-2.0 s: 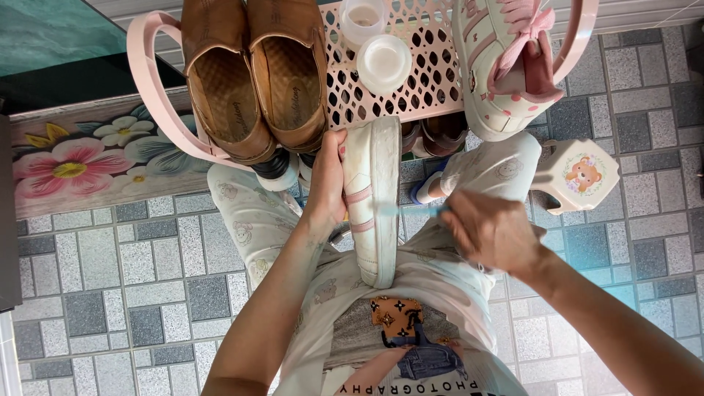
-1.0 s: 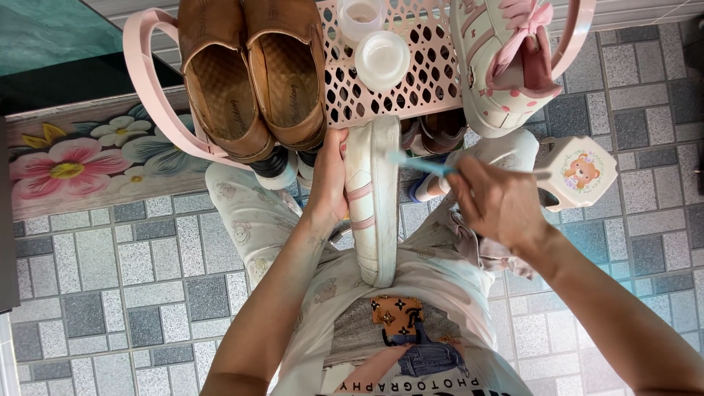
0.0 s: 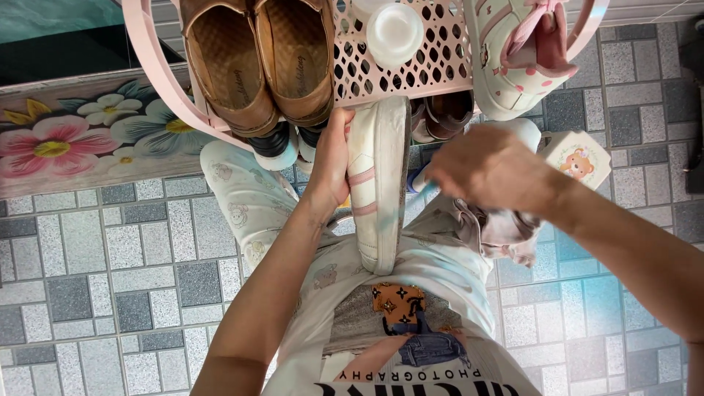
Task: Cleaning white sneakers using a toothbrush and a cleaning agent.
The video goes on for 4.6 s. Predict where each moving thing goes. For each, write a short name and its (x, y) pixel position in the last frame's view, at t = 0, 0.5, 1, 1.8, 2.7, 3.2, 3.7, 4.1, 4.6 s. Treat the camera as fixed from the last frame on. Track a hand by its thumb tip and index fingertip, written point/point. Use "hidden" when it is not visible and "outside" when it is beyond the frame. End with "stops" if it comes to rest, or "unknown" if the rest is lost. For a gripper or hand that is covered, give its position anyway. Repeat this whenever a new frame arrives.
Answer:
blue toothbrush: (424, 192) (422, 186) (390, 225) (407, 175) (410, 152) (409, 218) (428, 177) (423, 183) (422, 172)
right hand: (439, 166)/(452, 171) (445, 152)/(469, 164) (395, 191)/(418, 185) (409, 154)/(426, 145) (416, 124)/(434, 118) (411, 181)/(426, 174) (434, 155)/(447, 156) (428, 158)/(446, 158) (437, 124)/(452, 123)

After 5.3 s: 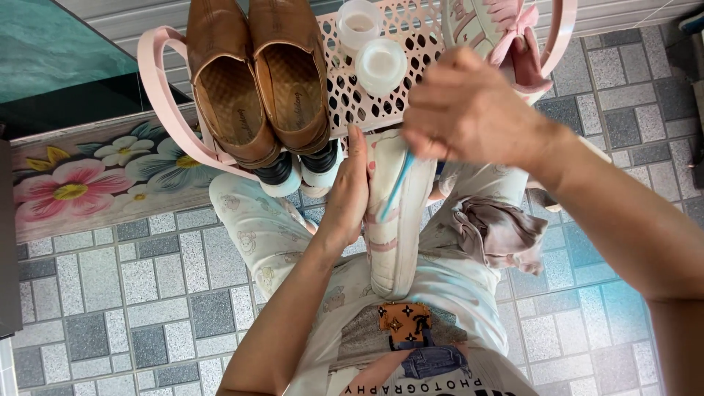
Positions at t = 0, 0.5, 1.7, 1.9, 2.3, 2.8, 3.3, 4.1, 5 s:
white sneaker with pink stripes and laces: (396, 212) (397, 213) (386, 209) (386, 209) (388, 209) (381, 211) stops
blue toothbrush: (404, 173) (419, 130) (427, 159) (444, 107) (433, 113) (414, 196) (428, 169) (414, 145) (437, 82)
left hand: (347, 130)/(387, 154) (349, 132)/(372, 172) (339, 133)/(379, 144) (340, 131)/(383, 141) (343, 129)/(388, 146) (336, 132)/(376, 131) (336, 129)/(374, 131) (334, 131)/(369, 133) (339, 164)/(365, 185)
right hand: (411, 121)/(440, 125) (428, 87)/(450, 97) (451, 97)/(464, 107) (466, 65)/(477, 76) (459, 69)/(469, 83) (430, 148)/(443, 155) (457, 148)/(460, 156) (427, 134)/(437, 136) (431, 108)/(438, 80)

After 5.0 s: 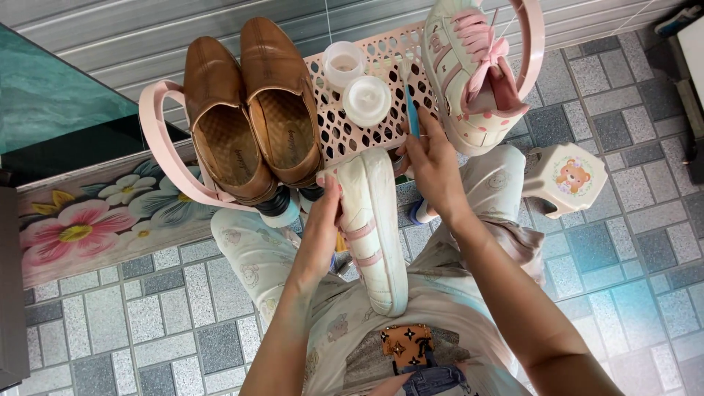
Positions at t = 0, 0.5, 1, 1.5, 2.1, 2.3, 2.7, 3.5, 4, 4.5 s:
white sneaker with pink stripes and laces: (371, 231) (372, 227) (368, 224) (379, 231) (365, 252) (375, 246) (375, 248) (379, 249) (377, 249) (383, 249)
grayish-pink cloth: (517, 244) (517, 244) (517, 244) (502, 232) (366, 229) (399, 263) (378, 188) (393, 208) (411, 285) (398, 180)
left hand: (325, 195)/(352, 211) (337, 185)/(365, 191) (324, 177)/(356, 185) (336, 179)/(360, 209) (331, 198)/(357, 216) (332, 199)/(348, 194) (333, 191)/(356, 225) (339, 194)/(373, 216) (341, 194)/(363, 227) (349, 192)/(366, 229)
right hand: (407, 137)/(411, 110) (405, 141)/(420, 104) (548, 233)/(540, 227) (534, 251)/(536, 226) (384, 267)/(373, 230) (408, 299)/(396, 269) (381, 201)/(386, 177) (393, 221)/(403, 199) (408, 301)/(414, 275) (398, 198)/(407, 167)

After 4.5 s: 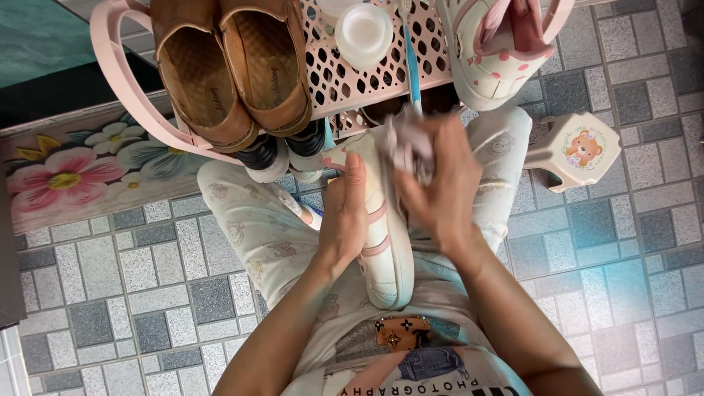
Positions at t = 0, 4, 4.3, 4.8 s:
white sneaker with pink stripes and laces: (382, 222) (243, 201) (299, 172) (386, 156)
grayish-pink cloth: (407, 143) hidden (407, 91) (488, 55)
left hand: (348, 158)/(364, 200) (199, 221)/(223, 211) (307, 205)/(305, 223) (408, 183)/(414, 169)

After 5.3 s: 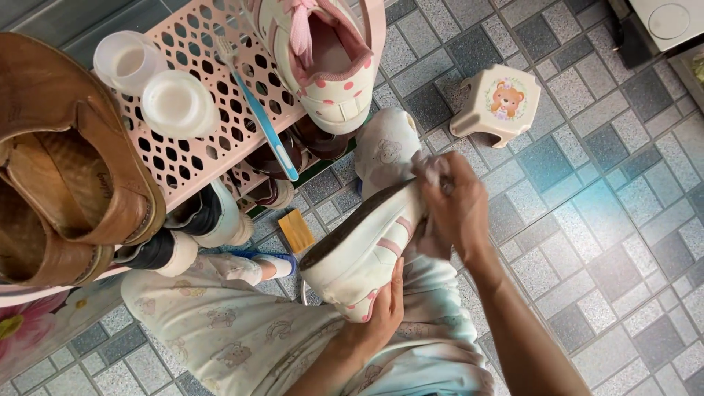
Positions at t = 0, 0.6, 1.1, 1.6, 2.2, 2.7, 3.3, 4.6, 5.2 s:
white sneaker with pink stripes and laces: (365, 251) (348, 257) (340, 239) (305, 242) (287, 254) (292, 227) (329, 157) (367, 185) (324, 200)
blue toothbrush: (259, 112) (259, 112) (259, 112) (259, 112) (223, 133) (268, 109) (471, 149) (465, 118) (358, 112)
grayish-pink cloth: (433, 204) (409, 217) (432, 201) (373, 228) (346, 277) stops
small white jar of cleaning agent: (178, 105) (178, 105) (178, 105) (178, 105) (178, 105) (178, 105) (178, 105) (160, 123) (151, 145)
left hand: (387, 274)/(391, 251) (391, 267)/(380, 254) (342, 274)/(343, 260) (245, 275)/(267, 261) (235, 300)/(264, 271) (245, 270)/(279, 234) (287, 212)/(306, 187) (231, 126)/(91, 129) (204, 138)/(83, 155)
right hand: (419, 180)/(428, 168) (390, 217)/(396, 196) (433, 165)/(431, 159) (374, 248)/(369, 195) (312, 162)/(304, 159) (345, 172)/(333, 166) (409, 168)/(433, 159) (404, 181)/(409, 154) (349, 182)/(365, 174)

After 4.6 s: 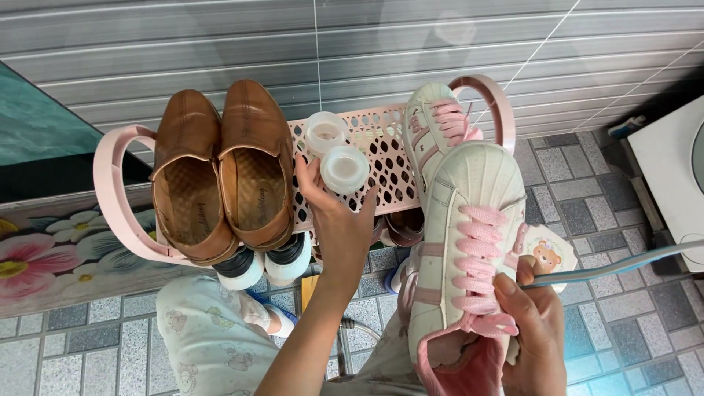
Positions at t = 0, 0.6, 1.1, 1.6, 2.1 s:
white sneaker with pink stripes and laces: (464, 275) (421, 272) (397, 260) (397, 262) (388, 241)
blue toothbrush: (621, 265) (543, 232) (497, 222) (474, 221) (568, 198)
small white jar of cleaning agent: (344, 169) (330, 180) (324, 179) stops
left hand: (376, 189)/(302, 155) (355, 189)/(287, 168) (326, 258)/(297, 227) (378, 328)/(362, 262) (379, 300)/(359, 240)
right hand: (504, 284)/(505, 265) (454, 267)/(463, 266) (431, 251)/(435, 253) (451, 252)/(447, 256) (501, 199)/(499, 204)

